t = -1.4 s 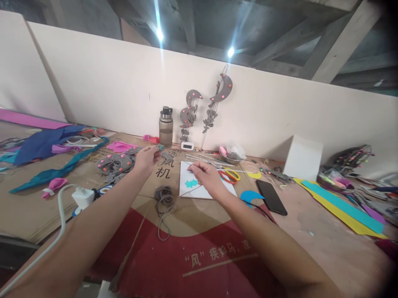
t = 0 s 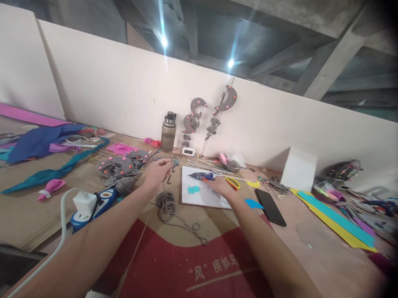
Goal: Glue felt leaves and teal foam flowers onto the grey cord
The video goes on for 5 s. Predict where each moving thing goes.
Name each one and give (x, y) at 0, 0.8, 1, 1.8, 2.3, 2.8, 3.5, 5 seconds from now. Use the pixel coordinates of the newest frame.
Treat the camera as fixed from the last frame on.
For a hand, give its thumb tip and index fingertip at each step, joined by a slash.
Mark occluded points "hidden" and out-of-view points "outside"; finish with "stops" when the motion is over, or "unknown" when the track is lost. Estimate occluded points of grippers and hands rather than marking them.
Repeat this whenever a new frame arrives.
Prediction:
blue hot glue gun: (205, 176) (198, 167) (197, 168) (195, 171) (195, 172) (195, 171) (206, 168) (211, 177)
grey felt leaf with teal foam flower: (175, 163) (174, 166) (175, 166) (176, 167) (176, 168) (176, 168) (176, 166) (187, 174)
left hand: (175, 162)/(172, 165) (174, 165)/(169, 168) (175, 166)/(171, 168) (176, 167)/(172, 169) (175, 168)/(172, 170) (176, 168)/(172, 169) (178, 166)/(173, 169) (186, 174)/(183, 176)
right hand: (208, 183)/(210, 185) (195, 177)/(196, 170) (196, 178)/(195, 173) (194, 180)/(194, 175) (194, 181)/(194, 175) (194, 181)/(194, 176) (203, 176)/(204, 176) (194, 177)/(194, 176)

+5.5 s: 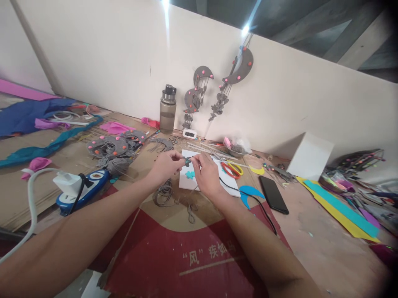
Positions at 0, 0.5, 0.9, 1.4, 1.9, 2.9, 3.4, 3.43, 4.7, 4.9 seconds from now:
left hand: (186, 163)/(183, 163) (187, 165)/(186, 165) (188, 167)/(188, 168) (192, 166)/(189, 166) (190, 166)/(190, 167) (186, 169)/(187, 169) (188, 170)/(189, 170) (189, 170)/(189, 170) (186, 159)/(183, 160) (186, 159)/(183, 160)
right hand: (193, 159)/(192, 164) (193, 159)/(193, 164) (192, 161)/(192, 164) (193, 161)/(193, 163) (192, 163)/(192, 165) (190, 163)/(190, 165) (192, 167)/(190, 167) (192, 167)/(190, 166) (188, 164)/(189, 167) (188, 162)/(189, 166)

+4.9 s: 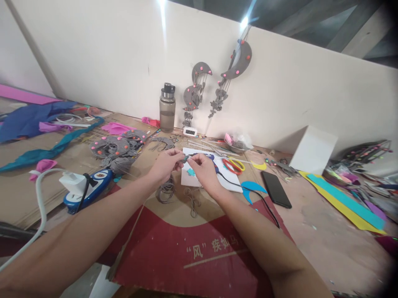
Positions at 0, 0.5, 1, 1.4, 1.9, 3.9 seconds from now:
right hand: (189, 160)/(191, 163) (191, 159)/(193, 163) (189, 162)/(190, 164) (190, 160)/(192, 165) (190, 161)/(192, 165) (197, 155)/(193, 158)

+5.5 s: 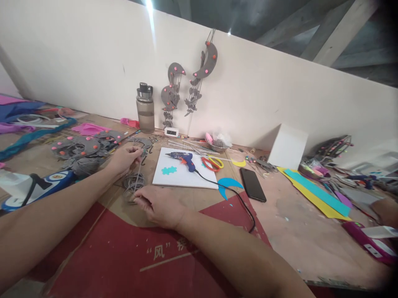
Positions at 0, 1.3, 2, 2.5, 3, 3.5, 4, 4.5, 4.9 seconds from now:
grey cord: (134, 183) (133, 184) (132, 186) (130, 186) (131, 189) (134, 191) stops
grey felt leaf with teal foam flower: (142, 151) (142, 150) (141, 150) (136, 146) (146, 146) (158, 153) (154, 156) (158, 162) (157, 165)
left hand: (145, 151)/(140, 154) (143, 149)/(139, 152) (142, 148)/(138, 150) (136, 142)/(133, 144) (147, 143)/(145, 147) (158, 149)/(154, 157) (154, 154)/(152, 157) (157, 161)/(157, 165) (156, 162)/(158, 164)
right hand: (134, 202)/(133, 201) (130, 209)/(128, 206) (133, 223)/(122, 219) (125, 248)/(117, 243) (135, 207)/(136, 198) (168, 167)/(165, 164) (167, 155)/(162, 161) (162, 163)/(161, 167) (163, 164)/(162, 168)

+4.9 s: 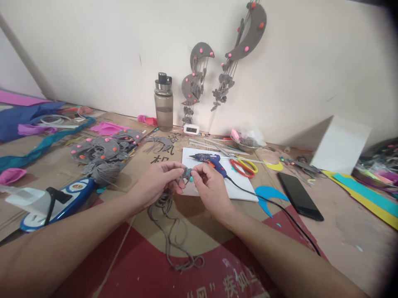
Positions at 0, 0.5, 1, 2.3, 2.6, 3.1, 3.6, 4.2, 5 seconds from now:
grey cord: (165, 210) (163, 211) (163, 210) (163, 206) (161, 202) (162, 202) (163, 210) stops
grey felt leaf with teal foam flower: (187, 174) (187, 172) (185, 169) (179, 166) (179, 164) (176, 171) hidden hidden hidden
left hand: (187, 171)/(188, 173) (188, 171)/(187, 174) (186, 166)/(184, 171) (180, 164)/(176, 166) (180, 162)/(178, 163) (176, 162)/(175, 156) (190, 174)/(188, 175) (190, 176)/(187, 178) (189, 169)/(184, 179)
right hand: (194, 172)/(193, 177) (188, 177)/(189, 177) (192, 174)/(190, 175) (193, 173)/(194, 168) (192, 169)/(195, 167) (193, 170)/(196, 169) (190, 172)/(192, 171) (191, 174)/(192, 171) (192, 168)/(192, 168)

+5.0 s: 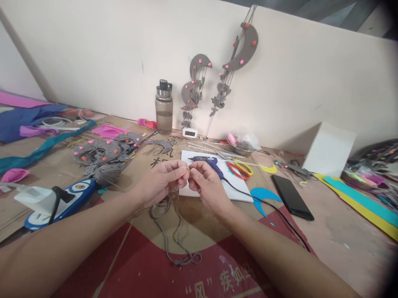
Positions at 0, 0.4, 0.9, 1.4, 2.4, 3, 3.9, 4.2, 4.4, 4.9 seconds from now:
right hand: (192, 169)/(191, 169) (189, 173)/(191, 171) (187, 176)/(189, 178) (190, 173)/(192, 180) (188, 174)/(192, 178) (194, 169)/(193, 175) (190, 171)/(189, 177) (192, 170)/(191, 174) (190, 173)/(192, 175) (189, 173)/(192, 173)

